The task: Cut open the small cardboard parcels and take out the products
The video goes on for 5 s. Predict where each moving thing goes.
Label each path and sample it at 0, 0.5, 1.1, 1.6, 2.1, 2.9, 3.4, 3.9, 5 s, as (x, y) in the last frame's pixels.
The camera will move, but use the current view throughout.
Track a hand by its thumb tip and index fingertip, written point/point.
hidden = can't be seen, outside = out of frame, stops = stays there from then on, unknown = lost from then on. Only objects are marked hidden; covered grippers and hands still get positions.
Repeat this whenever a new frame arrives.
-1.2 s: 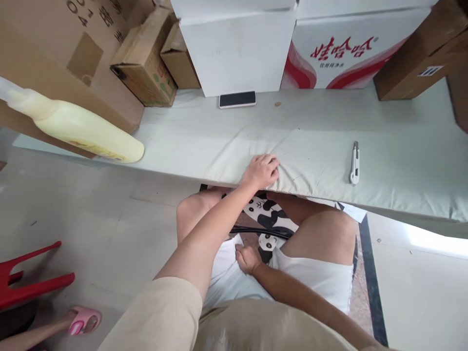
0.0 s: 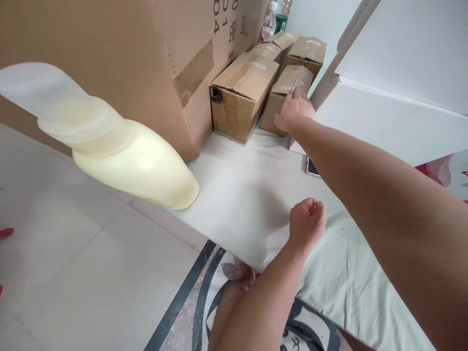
small plain cardboard parcel: (287, 98) (288, 141) outside outside outside outside outside outside outside
left hand: (320, 205)/(323, 214) (280, 200)/(287, 211) (419, 273)/(412, 232) (423, 279)/(423, 253) outside/(451, 284) outside/(452, 288) outside/(454, 287) (459, 288)/(430, 267) outside/(458, 309)
right hand: (275, 107)/(286, 98) (298, 171)/(295, 140) outside outside outside outside unknown

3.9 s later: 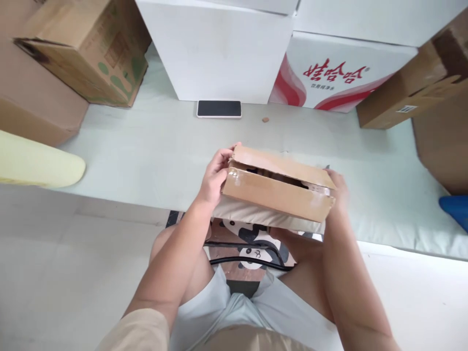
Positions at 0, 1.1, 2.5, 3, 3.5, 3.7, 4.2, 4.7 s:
small plain cardboard parcel: (279, 185) (277, 182) (270, 182) (264, 183) (268, 184) (266, 181) (268, 189) (267, 189)
white utility knife: (328, 170) (312, 175) stops
yellow product box: hidden (270, 189) (275, 187) (273, 188) (280, 186) (271, 182) (249, 171) (254, 173)
left hand: (236, 164)/(236, 159) (216, 158)/(234, 177) (235, 177)/(236, 177) (233, 174)/(239, 179) (236, 176)/(242, 178) (236, 175)/(240, 177) (230, 176)/(242, 176) (232, 173)/(234, 170)
right hand: (319, 177)/(323, 172) (326, 211)/(300, 200) (306, 207)/(295, 205) (299, 199)/(314, 211) (283, 186)/(298, 201) (284, 182)/(307, 204) (251, 177)/(243, 179) (265, 170)/(233, 180)

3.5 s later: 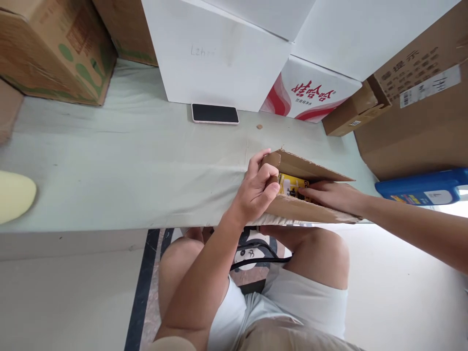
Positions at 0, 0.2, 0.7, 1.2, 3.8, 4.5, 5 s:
small plain cardboard parcel: (307, 187) (305, 185) (311, 191) (311, 191) (270, 156) stops
yellow product box: (294, 187) (299, 185) (294, 177) (294, 178) (458, 40) (345, 150) (338, 134)
left hand: (277, 183)/(275, 184) (276, 181)/(273, 183) (276, 183)/(275, 182) (275, 180)/(268, 177) unknown
right hand: (297, 187)/(305, 198) (307, 184)/(324, 200) (292, 182)/(281, 185) (297, 175)/(270, 186) (415, 86)/(385, 63) (353, 155)/(351, 156) unknown

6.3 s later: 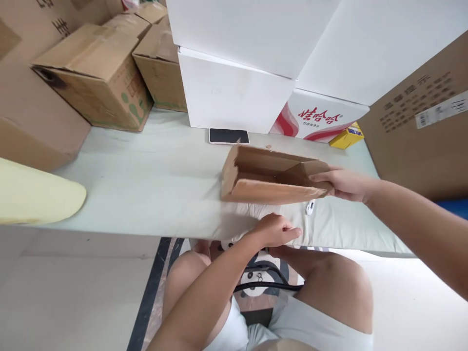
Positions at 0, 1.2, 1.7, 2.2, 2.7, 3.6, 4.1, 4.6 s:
small plain cardboard parcel: hidden (367, 138) (355, 133) stops
cardboard parcel with green print: (97, 78) (97, 78) (97, 78) (97, 78) (122, 86) (141, 94) (178, 129) (274, 176)
left hand: (300, 233)/(279, 237) (297, 221)/(282, 222) (293, 219)/(280, 219) (260, 201)/(255, 212) (243, 203)/(234, 207) (246, 201)/(232, 208) (202, 183)/(203, 192) (214, 166)/(215, 152)

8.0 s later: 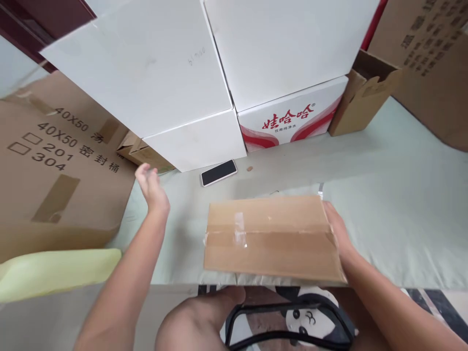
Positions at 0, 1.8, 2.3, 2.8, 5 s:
white utility knife: (320, 190) (292, 312) (313, 307) (347, 190) hidden
cardboard parcel with green print: (272, 239) (242, 257) (245, 254) (268, 240) (263, 287)
left hand: (154, 169)/(153, 163) (217, 256)/(222, 221) (221, 257)/(222, 221) (218, 245)/(219, 213) (192, 293)/(209, 253)
right hand: (310, 210)/(307, 209) (256, 264)/(266, 280) (276, 258)/(287, 275) (338, 206)/(328, 198) (408, 304)/(371, 292)

